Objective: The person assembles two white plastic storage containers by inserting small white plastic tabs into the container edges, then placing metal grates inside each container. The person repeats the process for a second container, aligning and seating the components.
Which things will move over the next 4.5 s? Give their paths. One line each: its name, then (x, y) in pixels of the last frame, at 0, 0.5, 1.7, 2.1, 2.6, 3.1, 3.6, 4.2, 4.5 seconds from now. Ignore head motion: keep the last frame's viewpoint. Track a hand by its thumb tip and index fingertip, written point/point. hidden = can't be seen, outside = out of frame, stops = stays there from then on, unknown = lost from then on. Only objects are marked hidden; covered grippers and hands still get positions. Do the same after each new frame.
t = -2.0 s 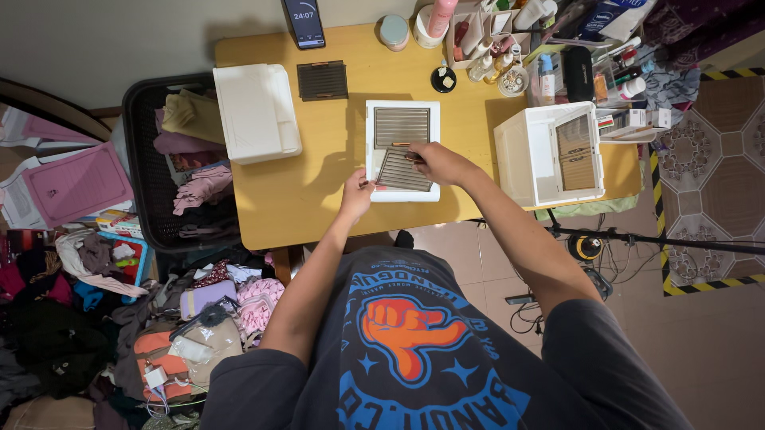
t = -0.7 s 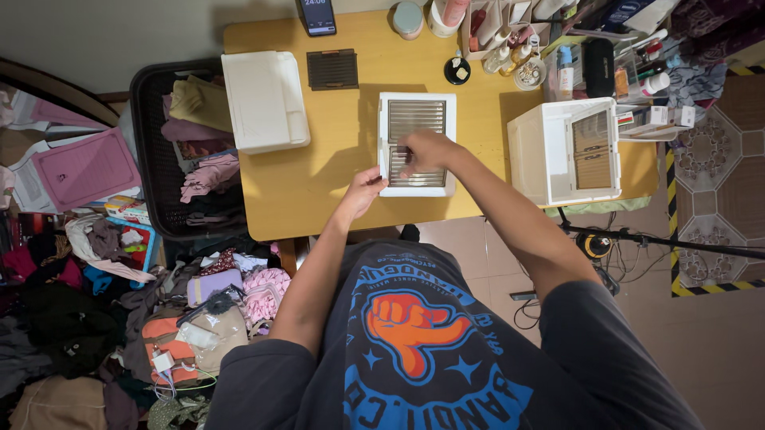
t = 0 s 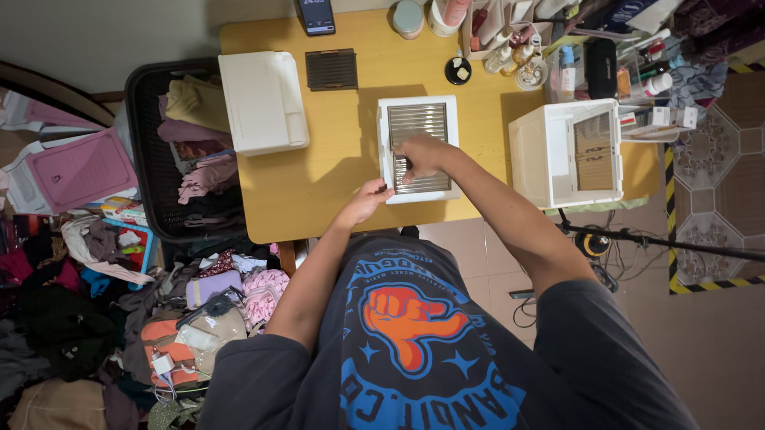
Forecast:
left hand: (393, 192)/(398, 185) (393, 195)/(398, 187) (392, 195)/(396, 190) (392, 195)/(395, 194) (394, 185)/(395, 186) (401, 170)/(391, 143) (408, 172)/(402, 146) (395, 169)/(379, 147) (376, 166)/(389, 172)
right hand: (408, 184)/(406, 163) (409, 185)/(405, 169) (406, 190)/(400, 176) (405, 192)/(399, 171) (406, 186)/(397, 153) (418, 170)/(435, 137) (415, 173)/(433, 141) (415, 172)/(433, 140) (413, 186)/(436, 154)

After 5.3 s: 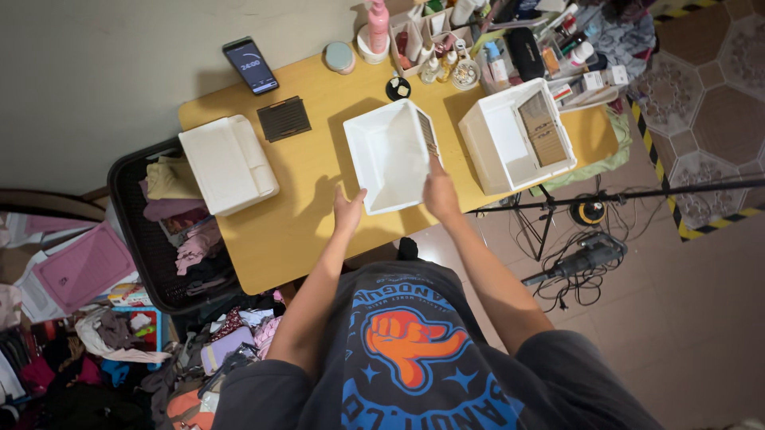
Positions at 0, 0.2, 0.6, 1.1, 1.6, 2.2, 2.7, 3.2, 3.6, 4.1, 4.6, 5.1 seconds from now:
smoky ribbed door panel: (433, 152) (447, 170) (481, 163) (487, 154) (484, 146) (468, 178) stops
white storage box with ribbed doors: (392, 156) (409, 160) (444, 158) (453, 156) (454, 156) (436, 169) stops
white collapsible storage box: (228, 165) (228, 165) (228, 165) (228, 165) (228, 165) (228, 165) (228, 165) (228, 165) (235, 184) (233, 187) (227, 186) (281, 194)
left hand: (364, 189)/(337, 182) (388, 198)/(370, 182) (429, 200)/(427, 172) (444, 193)/(436, 164) (440, 178)/(412, 164) (344, 193)/(322, 183) (239, 220)/(229, 211) (174, 225)/(173, 222) (187, 209)/(181, 210) (185, 211)/(181, 204) (178, 215)/(174, 210) (208, 214)/(210, 204)
right hand: (432, 181)/(431, 155) (453, 181)/(452, 161) (490, 172)/(494, 151) (503, 160)/(504, 149) (493, 162)/(509, 136) (375, 176)/(383, 137) (260, 204)/(263, 167) (233, 211)/(236, 203) (229, 188)/(248, 170) (217, 191)/(239, 172) (215, 190)/(227, 175) (285, 192)/(296, 187)

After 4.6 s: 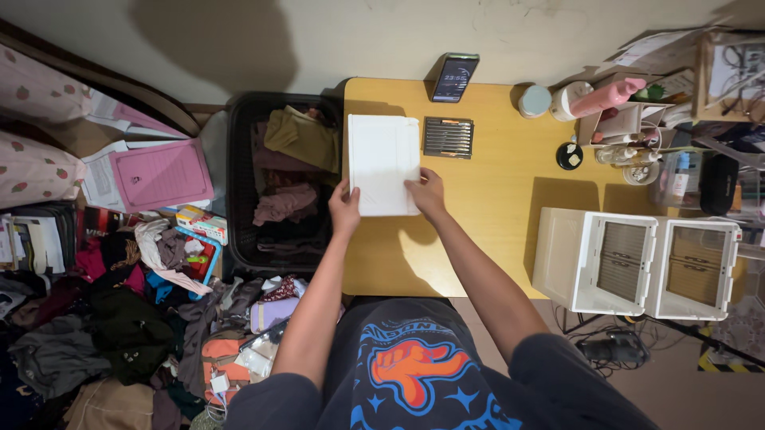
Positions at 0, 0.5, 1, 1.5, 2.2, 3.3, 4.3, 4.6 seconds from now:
white collapsible storage box: (384, 165) (443, 201) (493, 267) (500, 261) (473, 246) (478, 242) stops
left hand: (357, 189)/(350, 180) (410, 213)/(409, 200) (481, 254)/(488, 243) (494, 241)/(480, 222) (461, 247)/(451, 229) (470, 255)/(460, 242) (477, 218)/(464, 205) (465, 212)/(460, 212)
right hand: (406, 182)/(417, 169) (485, 222)/(487, 216) (558, 254)/(554, 243) (568, 265)/(558, 263) (529, 245)/(537, 243) (527, 267)/(531, 262) (556, 234)/(550, 233) (555, 229)/(543, 226)

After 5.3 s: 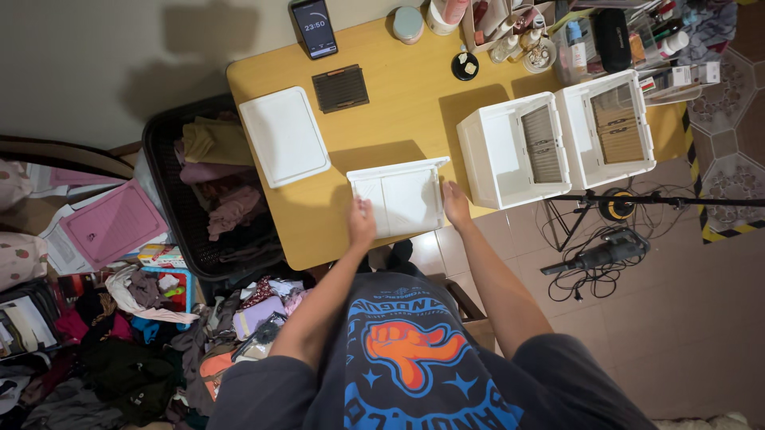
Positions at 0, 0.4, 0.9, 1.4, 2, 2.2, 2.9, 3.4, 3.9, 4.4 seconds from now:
left hand: (368, 201)/(361, 197) (396, 202)/(386, 203) (422, 207)/(415, 206) (403, 199)/(395, 204) (419, 191)/(406, 189) (416, 192)/(404, 192) (431, 201)/(427, 186) (442, 187)/(438, 171) (438, 195)/(442, 176) (441, 195)/(441, 177)
right hand: (445, 181)/(448, 180) (451, 197)/(446, 197) (447, 199)/(442, 200) (444, 199)/(445, 191) (440, 182)/(445, 189) (440, 184)/(446, 191) (436, 201)/(435, 195) (447, 181)/(441, 165) (451, 188)/(440, 167) (448, 191)/(438, 168)

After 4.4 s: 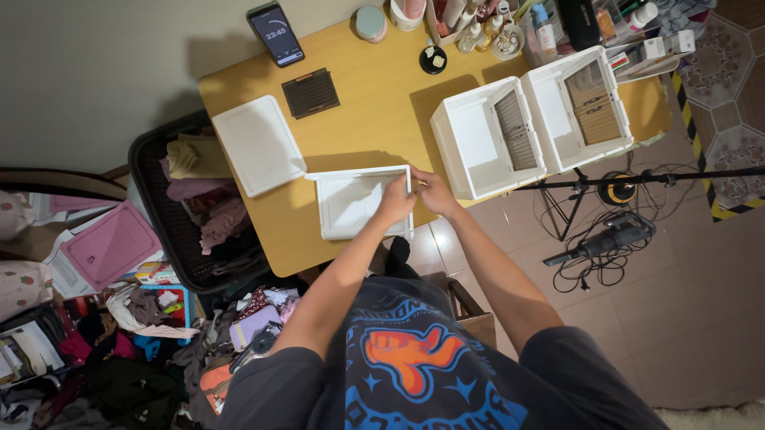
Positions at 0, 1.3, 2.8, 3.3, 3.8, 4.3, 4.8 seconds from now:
white collapsible storage box: (363, 203) (366, 202) (396, 180) (399, 179) (399, 180) stops
left hand: (413, 193)/(412, 174) (410, 192)/(393, 176) (331, 187)/(330, 179) (343, 185)/(346, 187) (345, 186)/(344, 198) (343, 190)/(344, 200) (344, 191)/(350, 194)
right hand: (420, 188)/(407, 166) (422, 181)/(424, 174) (394, 193)/(401, 179) (376, 207)/(383, 199) (356, 210)/(351, 195) (339, 201)/(343, 200) (339, 197)/(342, 195)

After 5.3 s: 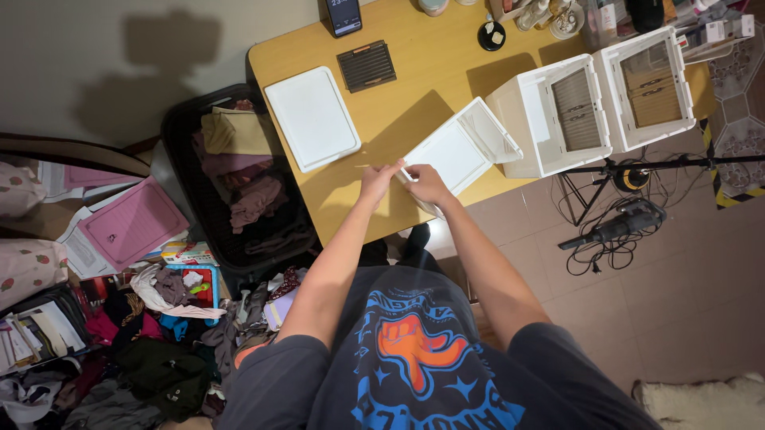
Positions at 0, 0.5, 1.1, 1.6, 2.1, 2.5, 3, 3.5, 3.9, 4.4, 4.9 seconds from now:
white collapsible storage box: (455, 155) (458, 153) (453, 155) (453, 159) (441, 151) (444, 148) (426, 162) (424, 165) (428, 158) (437, 153) (439, 151)
left hand: (402, 161)/(392, 177) (400, 161)/(391, 183) (394, 159)/(388, 180) (434, 206)/(403, 178) (400, 182)/(394, 151) (410, 177)/(395, 151) (426, 188)/(408, 164) (420, 207)/(409, 183) (427, 201)/(432, 189) (415, 202)/(411, 195) (412, 194)/(404, 187)
right hand: (407, 185)/(403, 172) (410, 186)/(403, 179) (406, 189)/(406, 171) (500, 156)/(515, 125) (498, 152)/(496, 134) (479, 165)/(490, 138) (439, 144)/(435, 145) (433, 132)/(437, 136) (444, 140)/(438, 142) (463, 179)/(455, 179) (491, 178)/(506, 157)

